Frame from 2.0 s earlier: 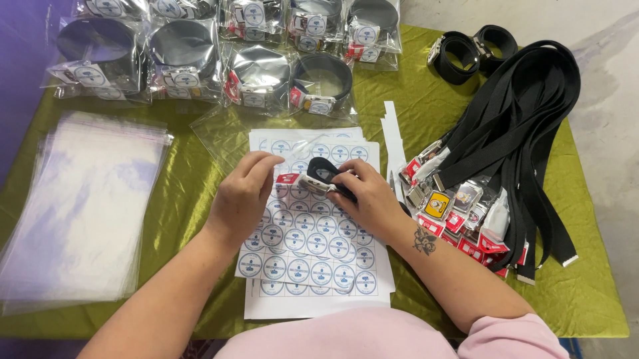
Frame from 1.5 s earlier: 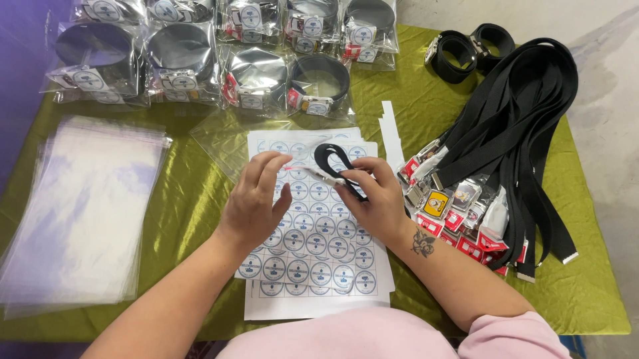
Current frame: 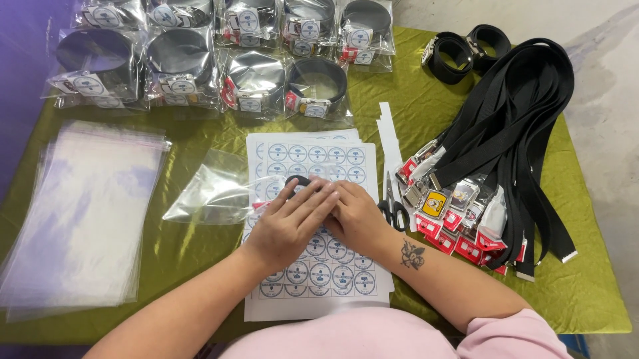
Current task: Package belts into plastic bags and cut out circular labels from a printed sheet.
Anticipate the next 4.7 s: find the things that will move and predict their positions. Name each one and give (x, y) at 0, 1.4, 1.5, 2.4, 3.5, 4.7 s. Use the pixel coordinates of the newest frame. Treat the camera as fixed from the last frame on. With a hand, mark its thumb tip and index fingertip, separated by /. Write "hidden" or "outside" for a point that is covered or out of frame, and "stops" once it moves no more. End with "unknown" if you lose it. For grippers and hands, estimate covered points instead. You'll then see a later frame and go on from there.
coiled black belt with red tag: (304, 189) (309, 184) (304, 186) (300, 178) (295, 179) (288, 165)
clear plastic bag: (235, 191) (294, 174) (299, 176) (270, 166) (306, 185) (300, 175)
left hand: (317, 212)/(338, 194) (318, 212)/(329, 192) (299, 198)/(309, 188) (285, 193)/(290, 150) (300, 202)/(298, 160) (304, 198)/(299, 158)
right hand: (312, 209)/(313, 197) (313, 211)/(315, 188) (304, 215)/(303, 187) (312, 219)/(318, 200) (319, 220)/(314, 206) (324, 204)/(312, 173)

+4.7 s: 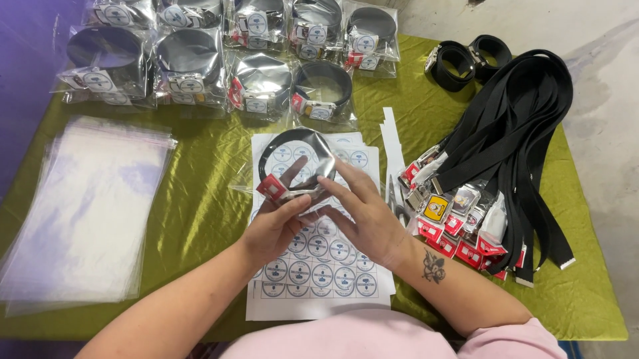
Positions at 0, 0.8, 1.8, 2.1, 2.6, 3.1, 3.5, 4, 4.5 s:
coiled black belt with red tag: (296, 167) (304, 174) (284, 152) stops
clear plastic bag: (305, 177) (323, 184) (324, 156) stops
strip of round blue labels: hidden hidden (308, 244) (304, 245) (293, 174) (284, 174) (300, 191) (307, 226) (300, 233)
black-handled scissors: (398, 207) (398, 207) (398, 207) (398, 207) (388, 216) (419, 215) (362, 247) (346, 253) (350, 251)
left hand: (307, 201)/(302, 161) (294, 197)/(302, 158) (288, 253)/(290, 219) (288, 246)/(292, 230) (284, 198)/(293, 187) (282, 185)/(274, 194) (294, 201)/(295, 195) (305, 223)/(307, 214) (305, 217)/(302, 222)
right hand: (326, 206)/(316, 176) (340, 204)/(320, 183) (331, 258)/(332, 232) (345, 233)/(344, 226) (391, 229)/(397, 217) (433, 234)/(435, 215) (371, 264)/(360, 255) (345, 279)/(340, 266) (359, 273)/(346, 268)

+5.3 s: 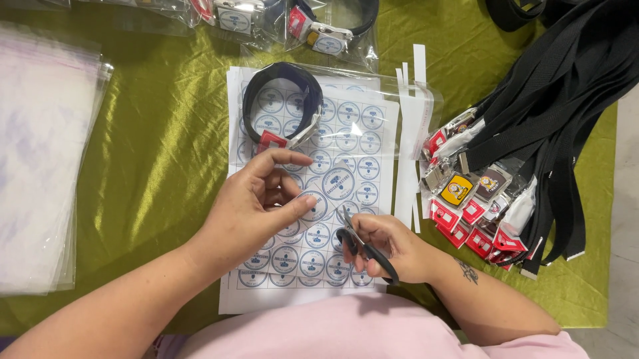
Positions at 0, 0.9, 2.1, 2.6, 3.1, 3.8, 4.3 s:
strip of round blue labels: (306, 213) (307, 223) (309, 226) (309, 225) (311, 224) (303, 253) (305, 260)
black-handled scissors: (358, 243) (355, 248) (353, 249) (353, 246) (363, 244) (372, 248) (371, 249)
left hand: (307, 202)/(309, 163) (309, 213)/(318, 180) (309, 216)/(319, 181) (311, 217)/(318, 183) (320, 217)/(311, 177) (321, 231)/(349, 204) (326, 238)/(353, 211)
right hand: (367, 273)/(350, 253) (360, 281)/(345, 254) (352, 277)/(344, 254) (346, 273)/(348, 255) (353, 265)/(364, 248) (363, 270)/(379, 253) (362, 272)/(379, 253)

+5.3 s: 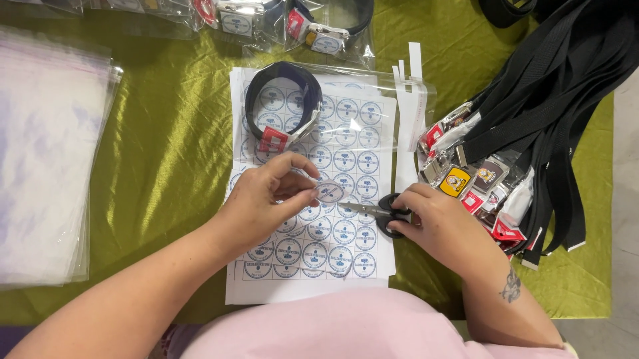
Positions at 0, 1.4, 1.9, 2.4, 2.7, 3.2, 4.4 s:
coiled black belt with red tag: (283, 104) (283, 104) (283, 104) (283, 104) (283, 104) (278, 104) (302, 126)
clear plastic bag: (333, 108) (325, 99) (320, 101) (321, 105) (323, 107) (318, 112) (341, 117)
single cut-out round label: (329, 191) (332, 121) (301, 125) (295, 131) (288, 136) (270, 141) (324, 163)
left hand: (315, 199)/(321, 178) (270, 160)/(262, 80) (278, 142)/(263, 86) (280, 150)/(262, 87) (278, 151)/(263, 88) (279, 155)/(266, 89) (250, 107)/(246, 86)
right hand: (398, 225)/(399, 210) (346, 123)/(336, 121) (315, 124)/(306, 128) (313, 123)/(305, 119) (308, 134)/(299, 127) (289, 138)/(299, 131) (363, 120)/(364, 119)

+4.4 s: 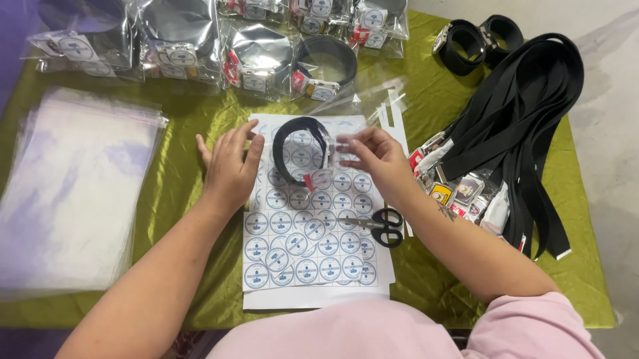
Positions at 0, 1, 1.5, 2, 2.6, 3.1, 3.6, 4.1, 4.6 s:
coiled black belt with red tag: (303, 152) (310, 160) (308, 165) (306, 170) (310, 171) (311, 149) (303, 149) (311, 155) (312, 150)
clear plastic bag: (332, 140) (319, 141) (316, 137) (313, 136) (310, 166) (311, 150) (306, 151) (311, 155) (312, 150)
single cut-out round label: (321, 179) hidden hidden hidden hidden hidden (312, 186) (319, 195) (322, 190)
left hand: (262, 138)/(258, 125) (277, 153)/(270, 142) (271, 151)/(269, 155) (257, 144)/(255, 166) (271, 155)/(264, 153) (289, 159)/(294, 138) (279, 147)/(285, 148) (284, 151)/(286, 146) (280, 146)/(283, 140)
right hand: (349, 143)/(351, 143) (367, 143)/(366, 138) (365, 144)/(362, 135) (365, 147)/(367, 123) (331, 188)/(327, 152) (345, 155)/(335, 139) (353, 149)/(331, 147) (339, 159)/(331, 157) (333, 157)/(330, 151)

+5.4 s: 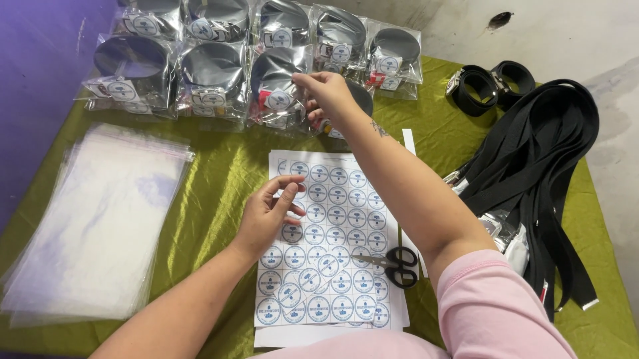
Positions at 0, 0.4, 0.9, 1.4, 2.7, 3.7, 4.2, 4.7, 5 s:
long black belt with silver buckle: hidden hidden hidden (475, 190) (466, 182) (411, 200) (405, 202) (363, 211) (364, 217)
left hand: (295, 184)/(304, 180) (300, 190)/(309, 187) (330, 232)/(326, 194) (332, 232)/(329, 192) (334, 223)/(336, 189) (343, 232)/(345, 205) (325, 215)/(328, 207) (294, 192)/(284, 155) (329, 231)/(334, 220)
right hand: (289, 77)/(302, 82) (294, 78)/(318, 59) (420, 134)/(419, 113) (494, 203)/(485, 199) (484, 188)/(480, 177) (358, 219)/(369, 213) (360, 221)/(371, 210) (356, 218)/(354, 214) (340, 231)/(337, 226)

